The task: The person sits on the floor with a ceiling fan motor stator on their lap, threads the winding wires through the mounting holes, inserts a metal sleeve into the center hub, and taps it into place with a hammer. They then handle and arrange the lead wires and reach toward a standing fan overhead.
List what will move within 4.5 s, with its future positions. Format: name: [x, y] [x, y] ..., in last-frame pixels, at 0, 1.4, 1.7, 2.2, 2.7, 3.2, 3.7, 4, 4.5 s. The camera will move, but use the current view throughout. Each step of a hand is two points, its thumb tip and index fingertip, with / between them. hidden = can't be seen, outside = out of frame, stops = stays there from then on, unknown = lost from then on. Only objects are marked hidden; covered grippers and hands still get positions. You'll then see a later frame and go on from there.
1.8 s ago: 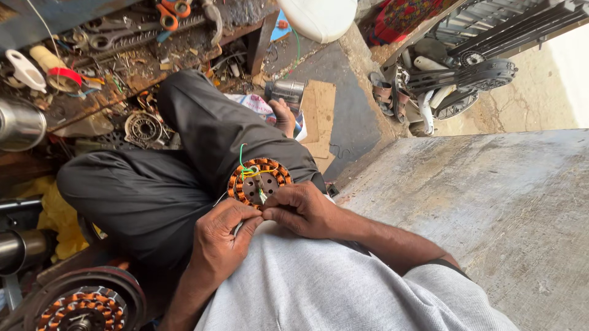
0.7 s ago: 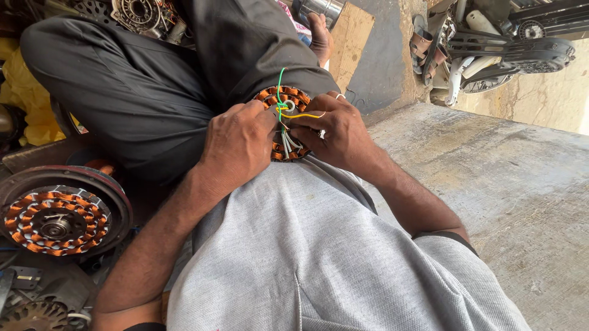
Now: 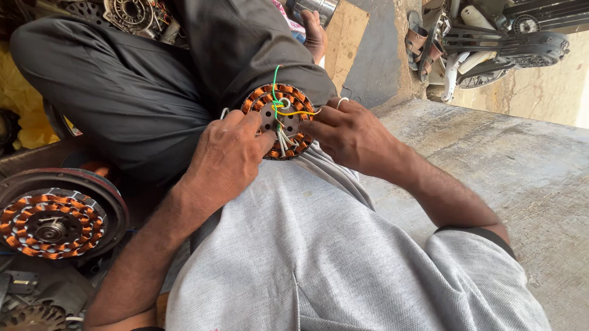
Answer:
copper-wound fan stator with shaft and lead wires: [279, 121] [256, 92] [257, 92] [258, 91] [255, 91] stops
left hand: [253, 139]/[255, 140] [254, 114]/[258, 102] [253, 110]/[252, 106] [272, 128]/[268, 104] [266, 120]/[269, 99] [261, 105]/[255, 105] [262, 142]/[257, 137] [257, 96]/[265, 81] [257, 102]/[260, 86]
right hand: [314, 138]/[303, 125] [276, 107]/[268, 115] [280, 104]/[270, 113] [289, 100]/[280, 108] [278, 123]/[277, 121] [284, 106]/[274, 119] [281, 119]/[282, 111] [274, 126]/[271, 117] [274, 116]/[275, 111]

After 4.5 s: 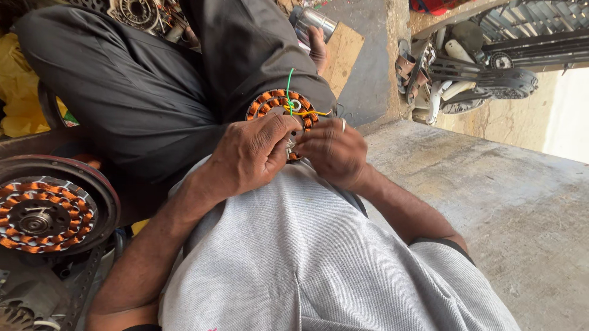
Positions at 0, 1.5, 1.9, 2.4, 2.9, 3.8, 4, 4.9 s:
left hand: [286, 137]/[293, 125] [255, 142]/[259, 136] [293, 146]/[285, 139] [286, 142]/[276, 140] [276, 131]/[282, 120] [286, 136]/[293, 123] [253, 139]/[252, 146] [232, 153]/[237, 148]
right hand: [297, 149]/[300, 145] [322, 162]/[324, 149] [287, 151]/[286, 132] [294, 150]/[304, 152] [299, 146]/[293, 136] [295, 147]/[295, 137] [311, 143]/[303, 133] [335, 127]/[331, 112]

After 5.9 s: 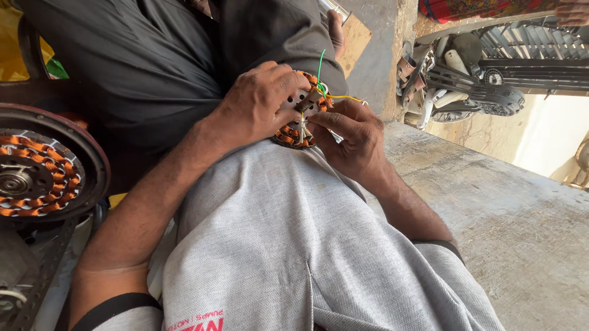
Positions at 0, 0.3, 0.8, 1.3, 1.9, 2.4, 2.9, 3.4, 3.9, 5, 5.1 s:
copper-wound fan stator with shaft and lead wires: [295, 108] [294, 108] [296, 107] [298, 107] [299, 106] [299, 105] [301, 105] [305, 102] [301, 102] [283, 108] [284, 108]
left hand: [298, 113]/[306, 86] [296, 126]/[296, 113] [301, 128]/[300, 112] [288, 112]/[283, 104] [288, 107]/[288, 95] [303, 117]/[298, 112] [289, 105]/[291, 83] [295, 99]/[297, 78] [286, 101]/[289, 83] [288, 126]/[292, 113] [287, 124]/[289, 115]
right hand: [312, 126]/[311, 116] [308, 126]/[310, 115] [312, 122]/[314, 113] [321, 118]/[325, 113] [315, 123]/[312, 110] [314, 117]/[313, 109] [315, 121]/[313, 111] [314, 118]/[310, 107] [315, 132]/[304, 115] [300, 128]/[295, 118] [299, 127]/[298, 117]

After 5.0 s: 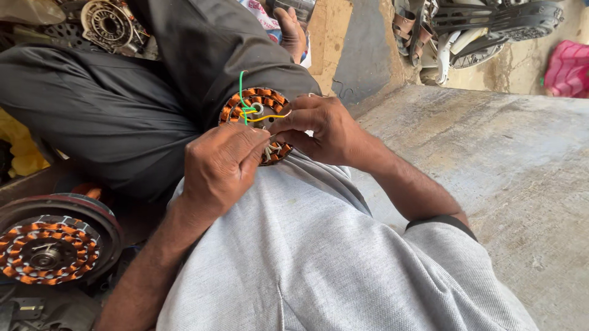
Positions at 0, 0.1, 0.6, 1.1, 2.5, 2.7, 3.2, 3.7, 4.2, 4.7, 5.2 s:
copper-wound fan stator with shaft and lead wires: [257, 125] [258, 124] [264, 122] [267, 121] [271, 121] [271, 121] [272, 121] [273, 119] [275, 119] [265, 117] [158, 92]
left hand: [265, 141]/[263, 130] [264, 140]/[262, 131] [269, 139]/[266, 133] [272, 139]/[269, 132] [276, 142]/[272, 135] [270, 140]/[265, 133] [268, 138]/[263, 130] [258, 127]/[252, 123] [292, 116]/[284, 88] [269, 101]/[266, 98] outside/[80, 72]
right hand: [282, 137]/[273, 129] [282, 136]/[277, 127] [293, 121]/[289, 110] [290, 124]/[288, 116] [292, 126]/[290, 118] [295, 128]/[291, 119] [289, 131]/[285, 121] [293, 125]/[288, 118] [293, 132]/[283, 121] [303, 114]/[294, 88] [182, 116]/[182, 72]

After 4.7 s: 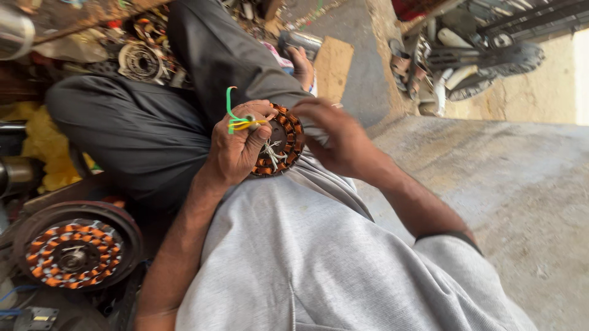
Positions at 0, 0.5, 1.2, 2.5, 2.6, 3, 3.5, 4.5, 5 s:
copper-wound fan stator with shaft and lead wires: [268, 140] [185, 112] [219, 138] [244, 123] [244, 122] [241, 123] [240, 122] [192, 160] [112, 148]
left hand: [271, 125]/[269, 124] [46, 108]/[123, 97] [139, 152]/[182, 126] [240, 145]/[233, 132] [235, 147]/[233, 133] [240, 147]/[237, 126] [242, 144]/[235, 120] [159, 185]/[186, 102] outside/[82, 90]
right hand: [301, 138]/[293, 115] [202, 131]/[206, 94] [281, 57]/[186, 77] [291, 63]/[204, 71] [289, 62]/[203, 68] [284, 65]/[201, 68] [285, 65]/[203, 69] [203, 64]/[149, 118] [153, 172]/[140, 123]

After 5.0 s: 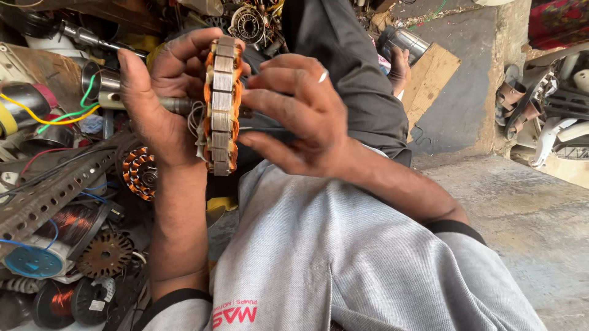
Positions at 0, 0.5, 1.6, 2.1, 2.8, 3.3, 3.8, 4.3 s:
copper-wound fan stator with shaft and lead wires: [222, 107] [229, 96] [191, 37] [218, 59] [219, 65] [229, 78] [297, 98] [341, 120]
left hand: [114, 58]/[212, 49] [115, 60]/[205, 33] [157, 12]/outside [176, 41]/outside [175, 44]/outside [177, 57]/outside [252, 30]/[319, 52] [323, 114]/[320, 78]
right hand: [247, 139]/[254, 94] [288, 99]/[293, 84] [292, 54]/[301, 19] [282, 91]/[281, 80] [262, 90]/[245, 86] [268, 109]/[252, 94] [311, 119]/[300, 117] [343, 126]/[334, 126]

